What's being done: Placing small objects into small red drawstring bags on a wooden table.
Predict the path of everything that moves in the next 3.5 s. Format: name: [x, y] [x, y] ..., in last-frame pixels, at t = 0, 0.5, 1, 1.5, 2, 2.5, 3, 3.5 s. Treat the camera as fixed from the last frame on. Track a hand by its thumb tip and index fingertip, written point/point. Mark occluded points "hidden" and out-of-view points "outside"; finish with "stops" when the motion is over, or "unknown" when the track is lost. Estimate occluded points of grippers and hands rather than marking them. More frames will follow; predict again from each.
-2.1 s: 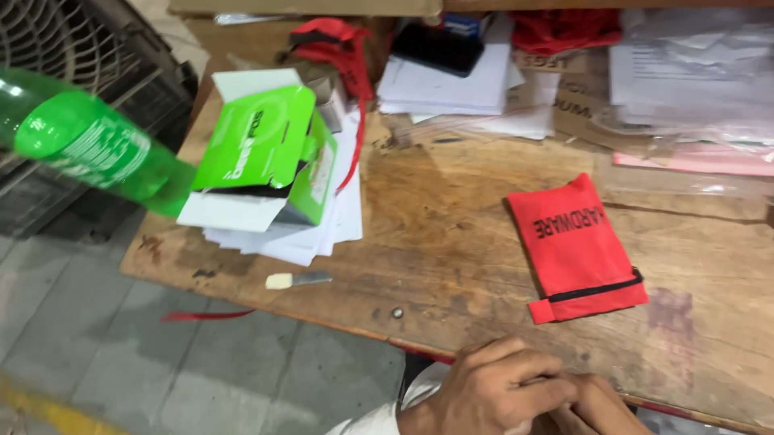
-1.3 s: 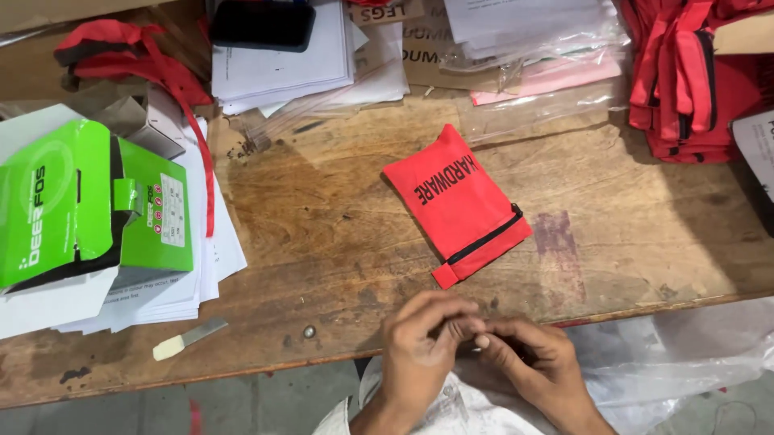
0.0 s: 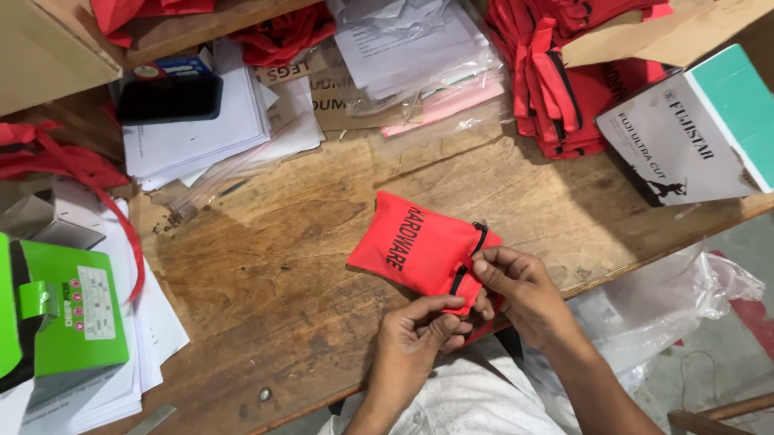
long red ribbon: [484, 326] [483, 332] [482, 340] [475, 330] [496, 353] [487, 351] [466, 330] [460, 335]
left hand: [457, 318]/[462, 303] [455, 316]/[461, 308] [449, 321]/[456, 310] [451, 325]/[458, 313] [455, 321]/[459, 307] [456, 324]/[460, 314] [452, 329]/[453, 310] [428, 316]/[431, 304]
right hand: [482, 261]/[471, 266] [480, 265]/[468, 269] [501, 318]/[489, 321] [487, 328]/[479, 333] [480, 321]/[486, 309] [478, 323]/[477, 311] [475, 335]/[469, 329] [470, 338]/[468, 322]

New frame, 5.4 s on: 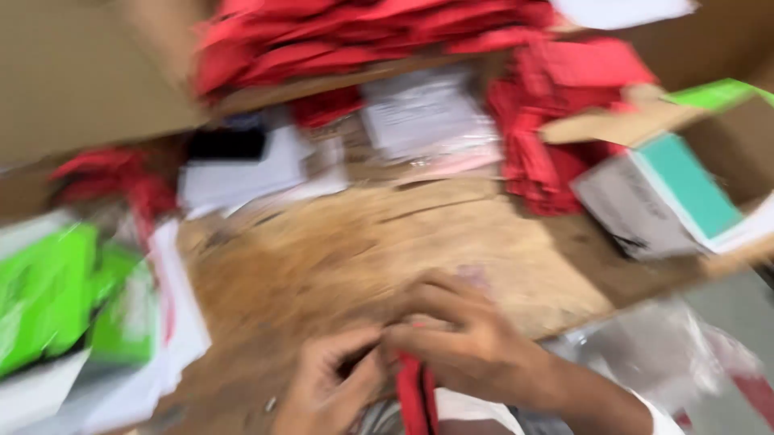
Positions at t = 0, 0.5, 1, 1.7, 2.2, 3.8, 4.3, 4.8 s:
red HARDWARE zip pouch: [415, 393] [455, 362] [398, 400] [428, 390] [431, 378] hidden hidden [447, 301]
long red ribbon: hidden hidden hidden [353, 352] [362, 379] hidden hidden outside
right hand: [401, 352]/[390, 334] [421, 300]/[408, 289] [390, 306]/[378, 310] [379, 347]/[373, 339] [392, 335]/[400, 309] unknown

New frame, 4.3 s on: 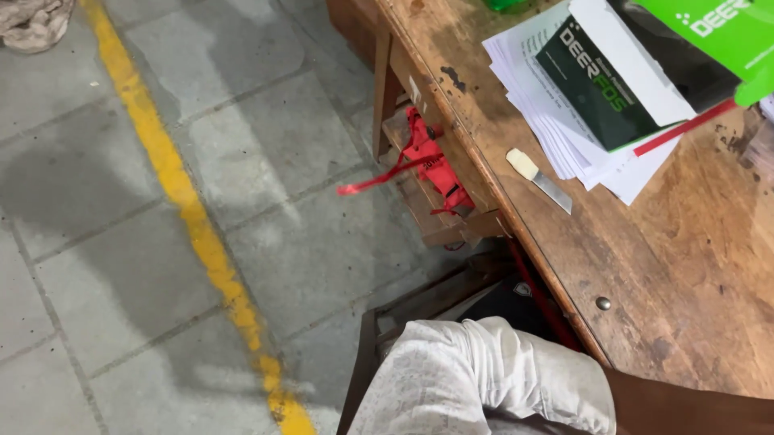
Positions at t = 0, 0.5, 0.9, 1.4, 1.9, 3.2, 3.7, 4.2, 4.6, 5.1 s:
small knife with cream handle: [538, 180] [538, 180] hidden hidden hidden [532, 180] outside outside outside outside
long red ribbon: hidden [503, 290] outside outside outside hidden hidden [636, 419] [677, 428] outside

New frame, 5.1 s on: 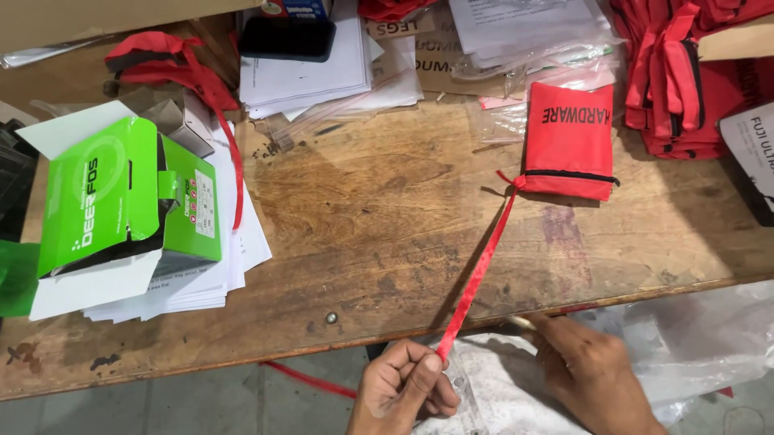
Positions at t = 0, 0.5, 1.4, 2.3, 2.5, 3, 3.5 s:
small knife with cream handle: [514, 321] [484, 341] [459, 404] [510, 319] [501, 324] [581, 298] [558, 236]
long red ribbon: [460, 314] [466, 326] [481, 353] [479, 322] [479, 317] [470, 304] [348, 313]
short red ribbon piece: hidden hidden hidden hidden hidden [492, 267] [645, 213]
left hand: [431, 353]/[440, 372] [443, 374]/[445, 383] [460, 402]/[464, 320] [467, 345]/[470, 337] [469, 335]/[469, 335] [457, 323]/[450, 329] [343, 334]/[330, 297]
right hand: [544, 342]/[530, 309] [513, 366]/[514, 349] [503, 419]/[508, 402] [550, 344]/[534, 330] [541, 345]/[526, 334] [613, 320]/[604, 323] [597, 258]/[593, 237]

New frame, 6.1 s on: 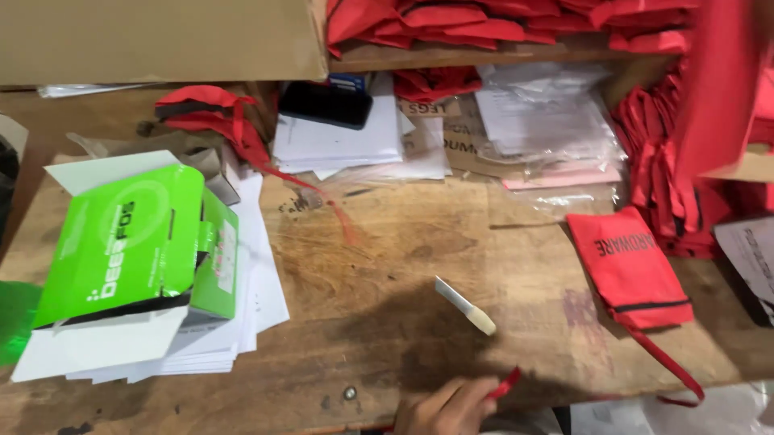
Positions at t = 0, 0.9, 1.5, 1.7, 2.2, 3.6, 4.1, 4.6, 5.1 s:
red HARDWARE zip pouch: hidden [499, 278] [499, 278] [499, 278] [496, 275] [504, 273] [507, 274] [509, 273] [514, 272]
long red ribbon: [504, 384] [376, 407] [510, 353] [542, 346] [523, 363] [532, 361] [535, 360] [535, 361] [541, 355]
left hand: [488, 405]/[486, 382] [397, 376]/[407, 350] [497, 373]/[491, 350] [494, 361]/[476, 329] [498, 342]/[492, 323] [506, 341]/[511, 332] [511, 347]/[516, 332] [512, 344]/[516, 336] [520, 341]/[520, 341]

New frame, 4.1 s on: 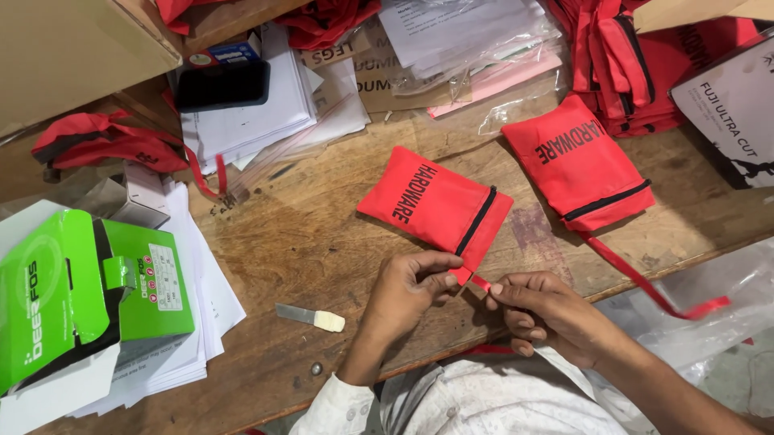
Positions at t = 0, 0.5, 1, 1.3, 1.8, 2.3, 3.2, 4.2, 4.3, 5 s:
right hand: [500, 287]/[495, 308] [499, 287]/[492, 308] [500, 277]/[493, 297] [499, 277]/[494, 300] [502, 275]/[496, 299] [502, 276]/[498, 298] [492, 273]/[491, 294] [483, 274]/[482, 294] stops

